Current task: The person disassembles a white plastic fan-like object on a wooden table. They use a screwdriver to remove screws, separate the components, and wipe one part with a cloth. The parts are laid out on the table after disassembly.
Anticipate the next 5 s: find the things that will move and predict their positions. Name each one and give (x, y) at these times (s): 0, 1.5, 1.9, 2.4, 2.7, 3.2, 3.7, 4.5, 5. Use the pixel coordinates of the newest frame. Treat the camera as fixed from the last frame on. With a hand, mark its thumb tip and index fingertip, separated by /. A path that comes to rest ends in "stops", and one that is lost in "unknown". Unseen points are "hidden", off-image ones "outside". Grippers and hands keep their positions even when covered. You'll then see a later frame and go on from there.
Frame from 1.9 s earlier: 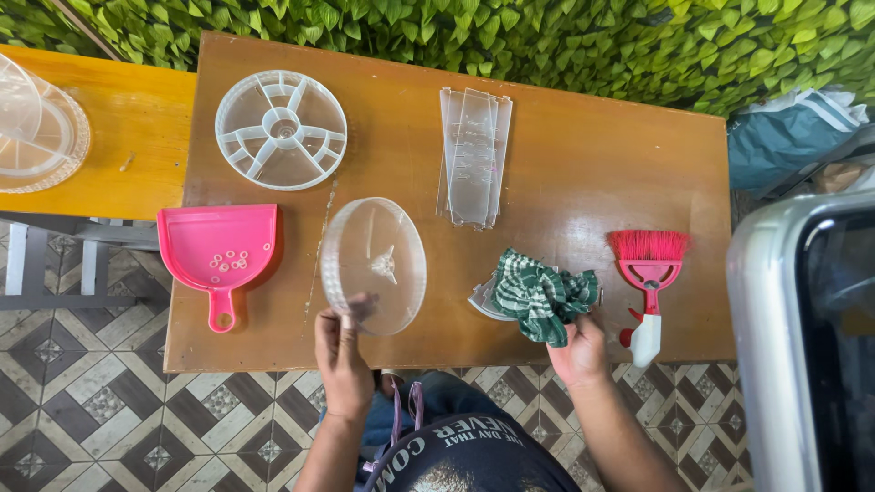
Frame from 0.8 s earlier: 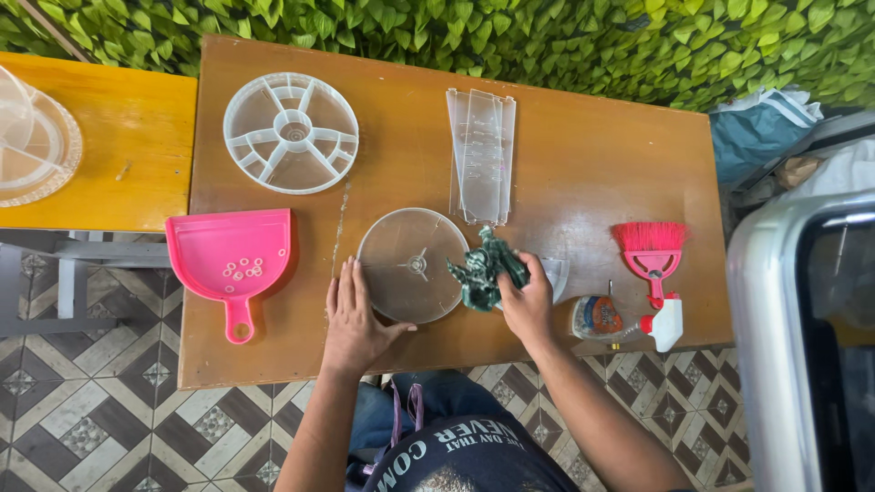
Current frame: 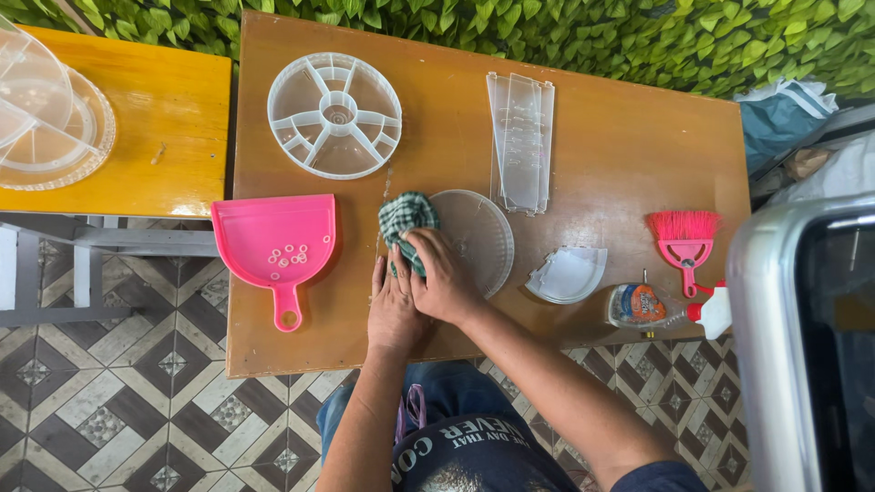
green checkered cloth: (409, 225) (432, 264) (486, 249) (466, 226) (432, 227) (500, 259) (489, 265) (428, 260) (473, 254)
left hand: (432, 296)/(411, 248) (432, 295)/(402, 244) (462, 307)/(400, 237) (459, 308)/(399, 240) (461, 306)/(402, 240) (468, 308)/(404, 240) (465, 304)/(403, 237) (425, 298)/(398, 247) (461, 306)/(406, 241)
right hand: (416, 266)/(415, 231) (436, 295)/(428, 269) (500, 275)/(495, 251) (468, 252)/(460, 222) (440, 256)/(428, 227) (498, 295)/(501, 263) (488, 293)/(486, 264) (434, 294)/(422, 269) (477, 285)/(470, 256)

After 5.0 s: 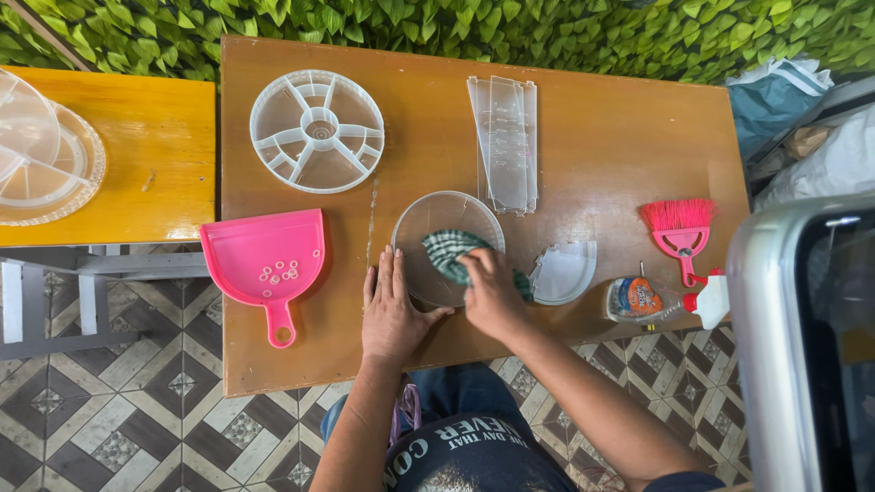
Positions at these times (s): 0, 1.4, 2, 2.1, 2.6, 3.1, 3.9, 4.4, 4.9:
clear round plastic tray: (448, 249) (446, 244) (444, 252) (445, 255) (440, 285) (464, 264) (460, 329) (436, 301) (478, 346)
green checkered cloth: (463, 258) (507, 266) (503, 281) (499, 280) (512, 342) (516, 313) (525, 297) (496, 346) (531, 291)
left hand: (453, 313)/(393, 251) (451, 308)/(391, 249) (417, 289)/(387, 257) (415, 289)/(385, 259) (386, 277)/(372, 266) (395, 290)/(392, 273) (416, 262)/(422, 278) (364, 291)/(388, 320) (436, 264)/(435, 297)
right hand: (469, 289)/(461, 261) (507, 267)/(507, 257) (526, 246)/(499, 251) (527, 240)/(497, 251) (538, 301)/(494, 308) (550, 272)/(522, 264) (518, 254)/(491, 268) (522, 303)/(488, 295) (515, 258)/(485, 262)

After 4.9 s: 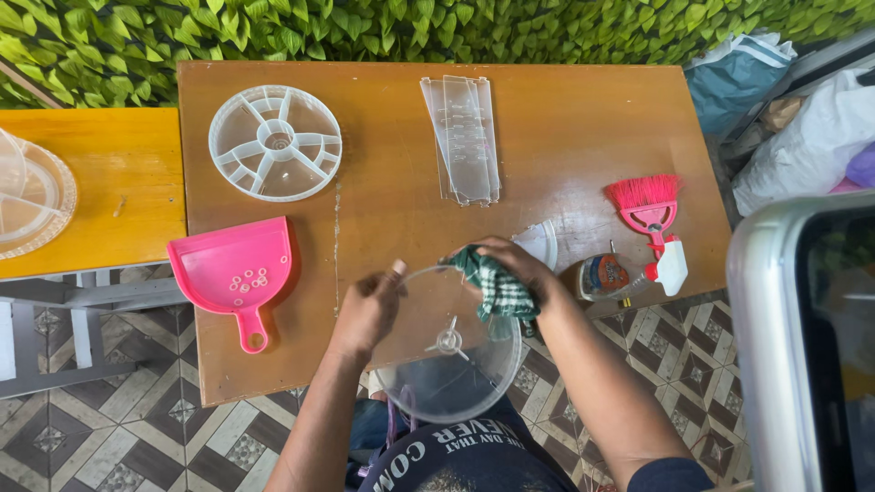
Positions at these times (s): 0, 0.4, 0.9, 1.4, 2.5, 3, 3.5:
clear round plastic tray: (447, 343) (401, 295) (442, 361) (421, 309) (406, 261) stops
green checkered cloth: (495, 284) (464, 321) (494, 305) (469, 242) (460, 220) (436, 259) (376, 277)
left hand: (397, 267)/(401, 299) (321, 329)/(345, 312) (392, 301)/(407, 316) (390, 278)/(384, 308) (405, 308)/(372, 284) (408, 323)/(348, 276) (407, 323)/(344, 280)
right hand: (475, 253)/(449, 262) (482, 278)/(453, 273) (466, 268)/(447, 281) (502, 208)/(488, 206) (468, 233)/(485, 210) (434, 294)/(445, 267) (390, 267)/(366, 248)

